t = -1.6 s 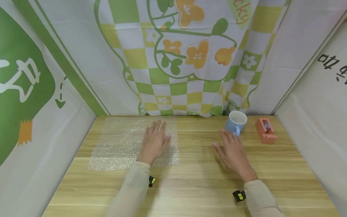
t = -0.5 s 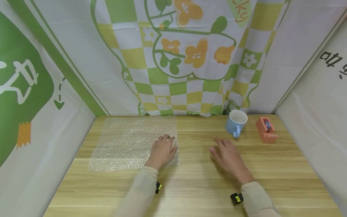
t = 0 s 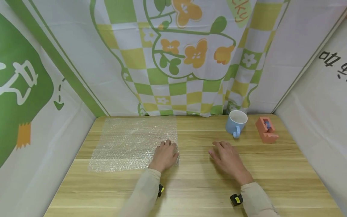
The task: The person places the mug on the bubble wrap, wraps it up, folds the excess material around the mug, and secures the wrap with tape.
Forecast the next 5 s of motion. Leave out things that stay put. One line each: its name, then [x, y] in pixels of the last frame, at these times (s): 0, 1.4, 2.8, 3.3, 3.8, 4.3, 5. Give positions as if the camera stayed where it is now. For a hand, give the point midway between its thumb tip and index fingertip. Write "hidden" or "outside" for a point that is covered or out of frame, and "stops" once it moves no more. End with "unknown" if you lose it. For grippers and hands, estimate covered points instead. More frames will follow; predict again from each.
clear bubble wrap sheet: [136, 143] [135, 143] [147, 144] [154, 144] [159, 145] [163, 145] [163, 146]
left hand: [172, 149] [173, 154] [182, 151] [189, 152] [194, 153] [198, 155] [193, 155]

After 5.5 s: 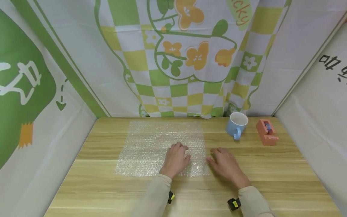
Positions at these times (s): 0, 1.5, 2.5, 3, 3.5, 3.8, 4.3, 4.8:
clear bubble wrap sheet: [164, 148] [165, 148] [175, 148] [182, 148] [187, 147] [188, 147] stops
left hand: [184, 151] [170, 152] [165, 151] [165, 150] [169, 151] [169, 152] [168, 152] [166, 154]
right hand: [203, 153] [196, 156] [208, 154] [215, 155] [220, 154] [222, 154] [224, 154] [228, 150]

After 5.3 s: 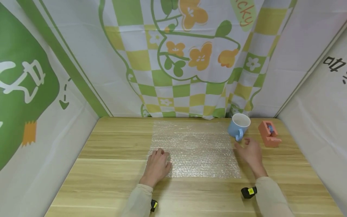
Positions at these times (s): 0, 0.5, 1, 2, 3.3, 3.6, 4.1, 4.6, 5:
light blue mug: [239, 126] [239, 126] [239, 126] [239, 126] [215, 130] [208, 133] [201, 136] stops
left hand: [166, 158] [166, 161] [166, 161] [166, 161] [172, 161] stops
right hand: [233, 140] [232, 135] [233, 132] [234, 134] [212, 140] [205, 143] [197, 146] stops

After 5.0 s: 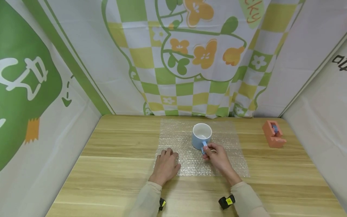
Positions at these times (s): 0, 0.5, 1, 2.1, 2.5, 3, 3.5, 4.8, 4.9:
right hand: [199, 147] [198, 148] [196, 148] [226, 165] [227, 166] [227, 166] [230, 169] [222, 145] [220, 141]

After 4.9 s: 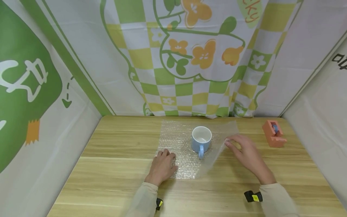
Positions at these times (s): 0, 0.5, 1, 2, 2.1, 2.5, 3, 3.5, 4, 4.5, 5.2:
clear bubble wrap sheet: [198, 149] [191, 148] stops
left hand: [172, 161] [171, 161] [172, 161] [171, 161] [171, 161] [172, 161] [171, 161] [172, 161] [170, 152] [164, 137] [160, 128]
right hand: [220, 141] [204, 131] [195, 128] [190, 129] [189, 129] [189, 128] [188, 130] [186, 134] stops

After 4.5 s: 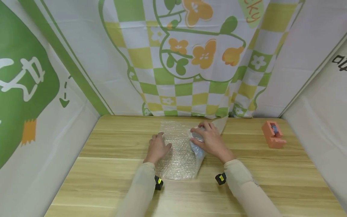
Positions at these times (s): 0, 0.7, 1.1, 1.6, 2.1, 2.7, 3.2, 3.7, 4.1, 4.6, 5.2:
clear bubble wrap sheet: [188, 148] [188, 148] [189, 147] [189, 146] [191, 147] [192, 148] [193, 148] [196, 148] [197, 148] [199, 147] [200, 146]
left hand: [163, 137] [159, 129] [166, 127] [174, 129] [179, 133] [183, 135] [187, 138] [192, 142] [195, 136] [196, 133] [200, 135]
right hand: [186, 135] [185, 135] [185, 135] [185, 135] [185, 135] [188, 135] [195, 129] [201, 131] [207, 141] [205, 144] [205, 146]

